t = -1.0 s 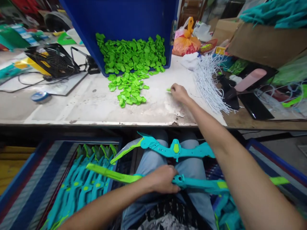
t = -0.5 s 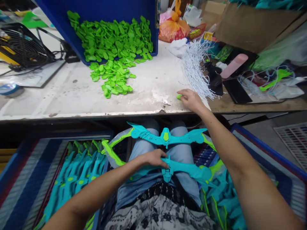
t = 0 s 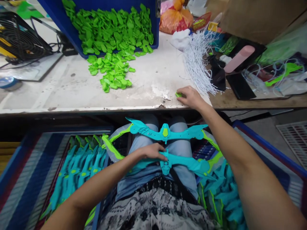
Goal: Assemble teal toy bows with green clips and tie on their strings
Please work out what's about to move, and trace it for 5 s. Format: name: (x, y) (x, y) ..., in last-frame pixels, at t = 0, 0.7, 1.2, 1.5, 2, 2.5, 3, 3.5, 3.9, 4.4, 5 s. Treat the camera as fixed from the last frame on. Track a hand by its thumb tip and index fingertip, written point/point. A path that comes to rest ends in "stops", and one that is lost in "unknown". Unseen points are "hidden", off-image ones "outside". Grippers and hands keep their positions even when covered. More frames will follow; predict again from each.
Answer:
teal toy bow with green tips: (166, 162) (165, 158) (165, 156) (166, 163) (160, 154) (161, 152) (161, 152) (161, 152) (162, 153) (163, 153) (160, 151)
small green clip: (178, 95) (167, 157) (166, 160) (165, 168) (160, 154) (159, 153) (157, 152) stops
white string: hidden hidden hidden hidden hidden hidden (218, 134) (212, 130) (209, 130) (208, 131) (206, 132)
white string: hidden hidden hidden hidden hidden hidden (225, 133) (220, 132) (216, 132) stops
left hand: (169, 159)/(164, 159) (169, 150)/(165, 155) (167, 158)/(164, 154) (165, 168)/(169, 158) (156, 162)/(164, 155) (166, 159)/(170, 146) (171, 158)/(174, 147) (210, 167)/(212, 167) (218, 172)/(218, 171) (224, 173)/(221, 173) (224, 178)/(219, 176)
right hand: (178, 97)/(176, 93) (168, 164)/(164, 160) (164, 161)/(165, 147) (175, 157)/(172, 147) (201, 90)/(202, 86) (200, 90)/(205, 89) (238, 168)/(239, 169) (232, 172)/(230, 174) (228, 174)/(227, 175) (228, 177)/(226, 178) (229, 176)/(227, 177)

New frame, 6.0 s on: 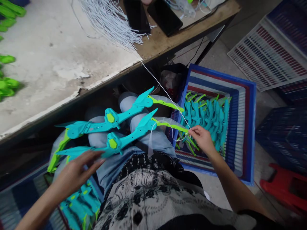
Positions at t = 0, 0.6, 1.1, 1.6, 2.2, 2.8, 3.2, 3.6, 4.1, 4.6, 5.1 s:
teal toy bow with green tips: (111, 119) (111, 119) (111, 119) (111, 119) (111, 119) (112, 116) (112, 117) (111, 116) (107, 119) (103, 118) (111, 116)
teal toy bow with green tips: (113, 144) (112, 163) stops
small green clip: (113, 144) (112, 163) (112, 161) stops
white string: (154, 128) (154, 128) (149, 114) (147, 149) stops
white string: (166, 94) (157, 101) (159, 101) (157, 104) (156, 104) (163, 94) (153, 95) (119, 115) (103, 153) (78, 160) (63, 142)
left hand: (106, 161)/(110, 152) (138, 136)/(138, 128) (149, 120)/(152, 126) (99, 169)/(101, 168) (168, 116)/(169, 116) (179, 114)/(181, 115) (178, 114)/(177, 116) (62, 116)/(58, 124) (76, 155)/(83, 146) (26, 170)/(43, 165) outside
right hand: (188, 130)/(190, 132) (190, 119)/(191, 121) (192, 110)/(193, 110) (189, 109)/(189, 108) (189, 110)/(187, 109) (185, 113)/(181, 112) (181, 113)/(181, 106) (182, 113)/(188, 99) (140, 115)/(135, 108) (104, 123)/(92, 119) (107, 121)/(99, 115)

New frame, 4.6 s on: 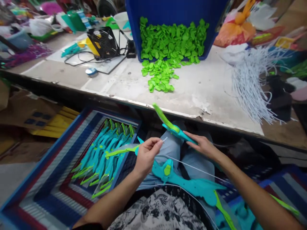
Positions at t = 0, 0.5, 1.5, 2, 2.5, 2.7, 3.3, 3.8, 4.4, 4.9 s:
teal toy bow with green tips: (185, 136) (194, 142) (193, 149) (191, 149) (196, 149) (199, 153) (200, 153) (201, 154) (202, 153) (206, 153)
white string: (189, 166) (189, 146) (180, 152) (180, 155) (180, 150) (197, 166) (204, 174) (208, 178) (210, 179) (209, 186)
left hand: (161, 140)/(161, 142) (157, 111)/(159, 111) (154, 120)/(154, 118) (153, 122)/(153, 120) (154, 121)/(159, 121) (149, 112)/(152, 113) (147, 115)/(147, 115) (150, 119)/(151, 119) (151, 120)/(152, 120) (154, 125)/(156, 126)
right hand: (187, 142)/(182, 132) (190, 143)/(186, 132) (171, 126)/(167, 119) (154, 121)/(154, 122) (172, 87)/(171, 88) (149, 120)/(148, 122) (152, 116)/(151, 116) (151, 117)/(146, 116) (152, 119)/(150, 118) (158, 123)/(157, 126)

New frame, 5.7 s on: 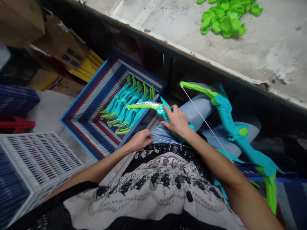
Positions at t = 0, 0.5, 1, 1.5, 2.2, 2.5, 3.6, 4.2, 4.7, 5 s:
teal toy bow with green tips: (185, 131) (187, 137) (202, 147) (202, 145) (202, 145) (202, 147) (199, 147) (195, 143) (200, 146) (203, 146)
white string: (177, 144) (199, 174) (190, 171) (171, 141) (170, 139) (173, 137) (178, 66) (178, 126) (185, 125) (186, 126)
left hand: (154, 139)/(151, 141) (169, 118)/(174, 119) (169, 145)/(168, 147) (150, 80)/(151, 85) (149, 77)/(149, 82) (153, 75)/(151, 77) (159, 83)/(166, 82) (152, 55)/(152, 56) (160, 53)/(159, 60) (160, 63)/(161, 62)
right hand: (162, 121)/(164, 107) (168, 120)/(169, 109) (175, 122)/(173, 112) (178, 121)/(176, 113) (178, 121)/(176, 113) (177, 122)/(176, 113) (205, 24)/(207, 30) (156, 60)/(155, 64) (161, 57)/(153, 50) (162, 58)/(156, 61)

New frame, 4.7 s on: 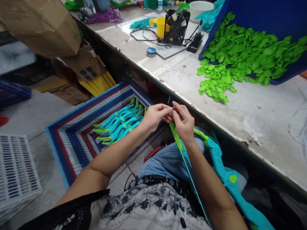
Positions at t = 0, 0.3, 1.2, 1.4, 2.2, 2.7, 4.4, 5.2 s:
teal toy bow with green tips: (232, 180) (232, 180) (239, 190) (229, 184) (231, 186) (221, 180) (112, 124) (126, 129)
teal toy bow with green tips: (197, 194) (200, 194) (197, 189) (203, 189) (200, 207) (200, 228) (111, 130) (129, 134)
small green clip: hidden hidden (199, 188) (205, 188) (207, 206) hidden (111, 129) (129, 134)
white string: (191, 178) (190, 176) (174, 186) (190, 213) (199, 214) outside (109, 114) (125, 124)
white string: hidden hidden (201, 168) (198, 169) (196, 172) (196, 184) (109, 113) (125, 124)
left hand: (174, 109)/(172, 112) (172, 114)/(173, 113) (152, 139)/(152, 137) (160, 177)/(166, 176) (198, 196)/(195, 191) (203, 212)/(199, 206) (108, 130)/(110, 123) (127, 133)/(127, 130)
right hand: (174, 111)/(169, 105) (175, 112)/(170, 111) (213, 153)/(216, 149) (217, 172)/(224, 165) (217, 175)/(220, 164) (213, 184)/(206, 166) (198, 105)/(196, 100) unknown

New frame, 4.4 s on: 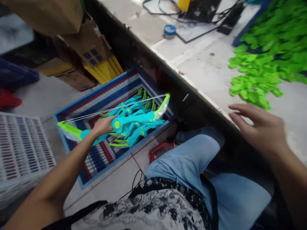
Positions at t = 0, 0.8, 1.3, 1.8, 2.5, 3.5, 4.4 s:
teal toy bow with green tips: (118, 120) (133, 122) (131, 119) (129, 115) hidden hidden hidden
teal toy bow with green tips: (117, 126) (135, 128) (133, 124) (131, 120) hidden hidden hidden
small green clip: (117, 125) (135, 127) (132, 123) (130, 119) hidden hidden hidden
white string: (115, 109) (132, 117) hidden hidden hidden hidden hidden
white string: (115, 107) (131, 115) hidden hidden hidden hidden hidden
left hand: (114, 127)/(117, 118) (133, 127)/(133, 124) unknown

